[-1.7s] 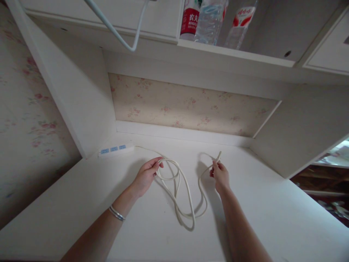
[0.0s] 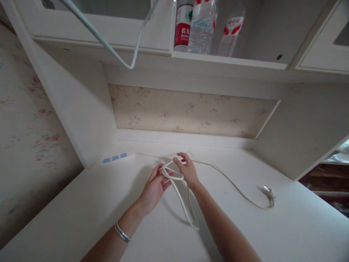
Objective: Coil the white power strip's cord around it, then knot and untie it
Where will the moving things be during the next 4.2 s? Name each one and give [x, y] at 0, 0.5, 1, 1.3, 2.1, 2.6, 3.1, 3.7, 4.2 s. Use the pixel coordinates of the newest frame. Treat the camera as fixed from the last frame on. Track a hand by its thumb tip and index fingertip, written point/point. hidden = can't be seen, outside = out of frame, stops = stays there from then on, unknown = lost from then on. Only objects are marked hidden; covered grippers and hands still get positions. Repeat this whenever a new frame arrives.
white power cord with plug: [177, 176] [179, 166] [175, 167] [175, 173] [176, 175] [176, 174] [179, 175] [179, 170] [174, 174]
left hand: [167, 174]/[165, 166] [164, 169]/[169, 171] [165, 176]/[168, 173] [169, 182]/[172, 181] [159, 171]/[159, 175] [156, 168]/[154, 167] [157, 177]/[154, 179] [144, 163]/[140, 170] unknown
right hand: [176, 159]/[178, 155] [200, 152]/[201, 149] [188, 171]/[187, 165] [180, 179]/[176, 170] [190, 176]/[190, 177] [195, 171]/[197, 176] [199, 167]/[201, 169] [204, 165]/[206, 166] [205, 174]/[205, 178]

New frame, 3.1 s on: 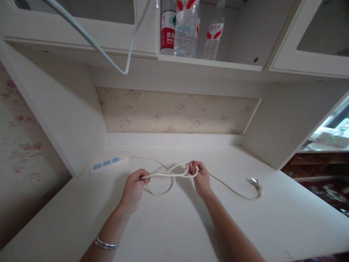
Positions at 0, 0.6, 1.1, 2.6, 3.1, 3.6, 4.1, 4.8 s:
white power cord with plug: [172, 174] [172, 169] [167, 174] [180, 187] [184, 176] [171, 183] [168, 187] [182, 175]
left hand: [150, 178]/[147, 180] [136, 165]/[133, 173] unknown
right hand: [191, 165]/[193, 166] [195, 163]/[198, 164] [196, 171]/[197, 175] [216, 187]/[210, 191] [222, 166]/[220, 168] [204, 159]/[200, 156] [162, 176]/[156, 180] [192, 155]/[190, 164]

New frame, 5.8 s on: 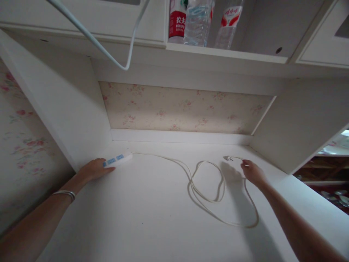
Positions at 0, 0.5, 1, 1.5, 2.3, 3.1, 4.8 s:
white power strip with blue sockets: [114, 161] [117, 166] [127, 171] [147, 176] [143, 192] [155, 207] [142, 193]
white power cord with plug: [204, 192] [212, 198] [223, 165] [226, 174] [213, 181] [211, 182] [207, 179]
left hand: [114, 167]/[107, 163] [123, 169]/[115, 167] [140, 163]/[144, 167] [157, 183]/[153, 169] [157, 192]/[155, 178] [171, 220]/[164, 195] [155, 194]/[160, 171]

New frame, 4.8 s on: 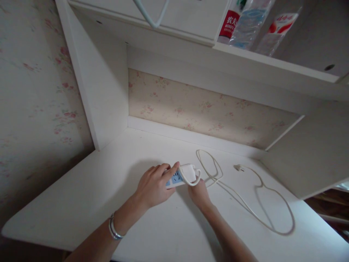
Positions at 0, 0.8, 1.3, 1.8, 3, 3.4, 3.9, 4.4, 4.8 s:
white power strip with blue sockets: [174, 178] [180, 190] [186, 204] [182, 186] [180, 183] [170, 167] [183, 197] [176, 173] [182, 178]
white power cord with plug: [221, 182] [236, 200] [227, 190] [219, 192] hidden [220, 197] [225, 168] [221, 208] [232, 185]
left hand: [170, 184]/[178, 164] [176, 197]/[186, 179] [180, 211]/[190, 193] [177, 193]/[184, 177] [180, 193]/[181, 175] [171, 177]/[170, 162] [183, 213]/[186, 194] [179, 184]/[176, 168] [182, 183]/[178, 179]
right hand: [186, 177]/[185, 180] [185, 189]/[194, 194] [186, 163]/[193, 178] [189, 179]/[190, 187] unknown

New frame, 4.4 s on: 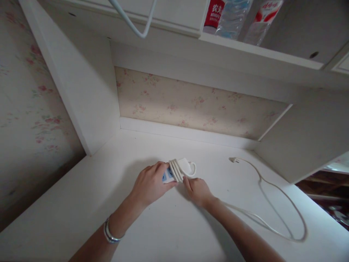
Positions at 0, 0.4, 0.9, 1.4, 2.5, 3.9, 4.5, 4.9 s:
white power strip with blue sockets: [171, 172] [178, 177] [188, 203] [179, 179] [181, 170] [189, 182] [186, 181] [188, 186]
white power cord with plug: [218, 202] [226, 179] [196, 202] [186, 178] [186, 170] [193, 181] [191, 180] [195, 185]
left hand: [175, 183]/[170, 168] [178, 182]/[174, 178] [180, 212]/[186, 199] [172, 186]/[177, 176] [175, 176]/[177, 169] [182, 188]/[186, 175] [178, 184]/[183, 169] [177, 196]/[188, 172]
right hand: [182, 182]/[183, 185] [185, 187]/[192, 191] [185, 161]/[190, 169] [185, 187]/[187, 192] [182, 195]/[186, 201] [193, 186]/[191, 190] [190, 196]/[195, 203] [193, 200]/[199, 204]

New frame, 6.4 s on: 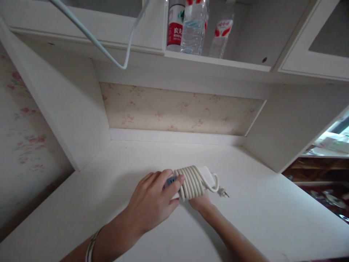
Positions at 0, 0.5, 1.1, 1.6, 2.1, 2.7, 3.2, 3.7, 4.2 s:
white power strip with blue sockets: [183, 184] [171, 162] [174, 191] [181, 196] [171, 173] [173, 175] [176, 176] [183, 178] [175, 171]
white power cord with plug: [181, 174] [175, 160] [179, 190] [189, 196] [178, 170] [180, 173] [182, 174] [189, 177] [180, 170]
left hand: [171, 194]/[184, 178] [165, 171]/[169, 155] [165, 194]/[169, 187] [170, 204]/[176, 193] [165, 182]/[165, 173] [167, 185]/[168, 171] [168, 185]/[170, 174] [175, 186]/[180, 175] [167, 181]/[172, 170]

